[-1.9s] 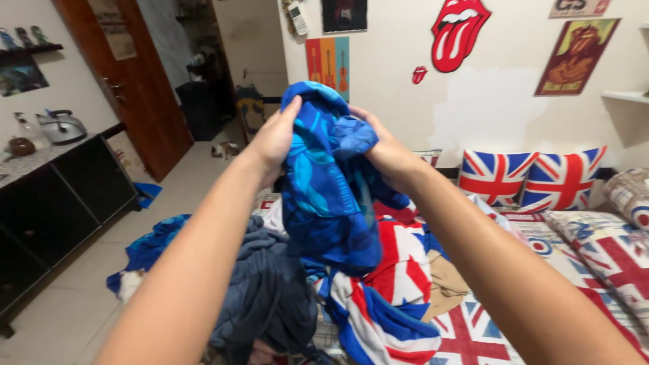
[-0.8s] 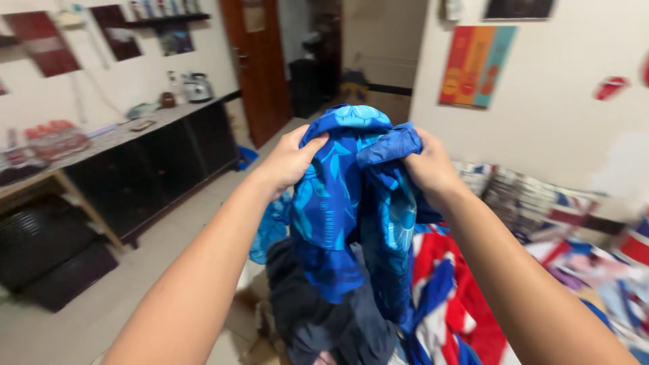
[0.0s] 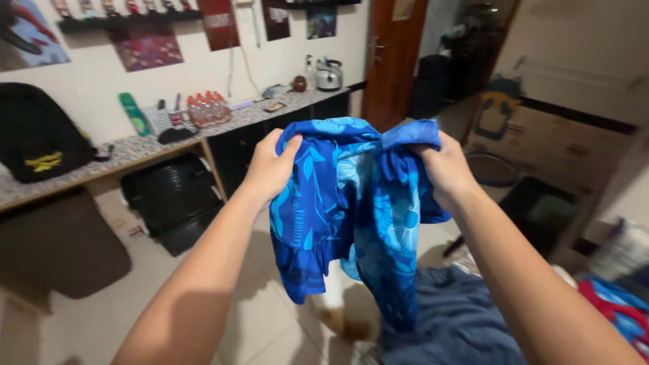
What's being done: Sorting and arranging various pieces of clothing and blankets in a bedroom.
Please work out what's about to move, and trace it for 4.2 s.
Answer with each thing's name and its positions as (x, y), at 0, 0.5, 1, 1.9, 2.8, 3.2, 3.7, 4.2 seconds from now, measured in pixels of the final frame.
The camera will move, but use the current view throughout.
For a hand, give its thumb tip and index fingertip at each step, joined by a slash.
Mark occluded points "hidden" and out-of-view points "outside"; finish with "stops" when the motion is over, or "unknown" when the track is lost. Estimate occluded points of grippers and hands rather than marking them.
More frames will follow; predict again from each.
blue floral cloth: (353, 203) (255, 152) (267, 125) (294, 114) (336, 111) (345, 105) (352, 138) (346, 178)
left hand: (300, 137)/(301, 145) (204, 94)/(206, 95) (227, 76)/(226, 74) (288, 73)/(289, 75) (321, 65)/(323, 68) (334, 65)/(337, 68) (348, 97)/(350, 101) (340, 143)/(341, 146)
right hand: (412, 145)/(403, 137) (308, 83)/(294, 86) (315, 75)/(303, 76) (300, 90)/(301, 87) (366, 95)/(363, 97) (365, 83)/(363, 87) (369, 115)/(370, 120) (372, 162)/(368, 164)

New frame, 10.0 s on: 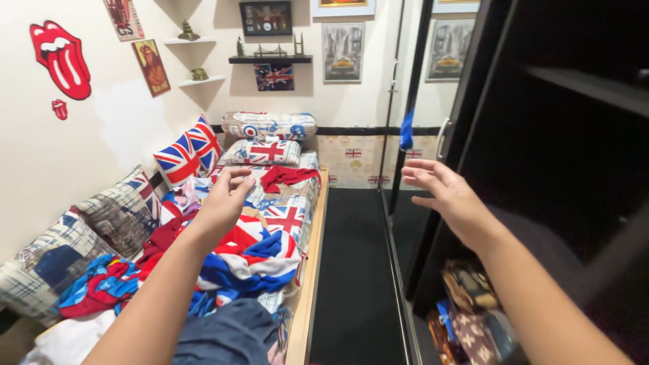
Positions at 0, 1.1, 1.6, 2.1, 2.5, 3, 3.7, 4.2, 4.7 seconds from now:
left hand: (251, 180)/(250, 175) (238, 111)/(238, 113) (246, 104)/(245, 108) (225, 111)/(223, 114) (216, 117)/(215, 122) (213, 136)/(210, 140) (234, 176)/(228, 177) (236, 206)/(228, 203) (231, 204)/(230, 206)
right hand: (418, 172)/(406, 166) (323, 94)/(319, 95) (317, 81)/(311, 83) (292, 87)/(286, 90) (275, 93)/(270, 96) (255, 110)/(252, 114) (246, 153)/(244, 158) (244, 176)/(242, 180) (250, 170)/(249, 175)

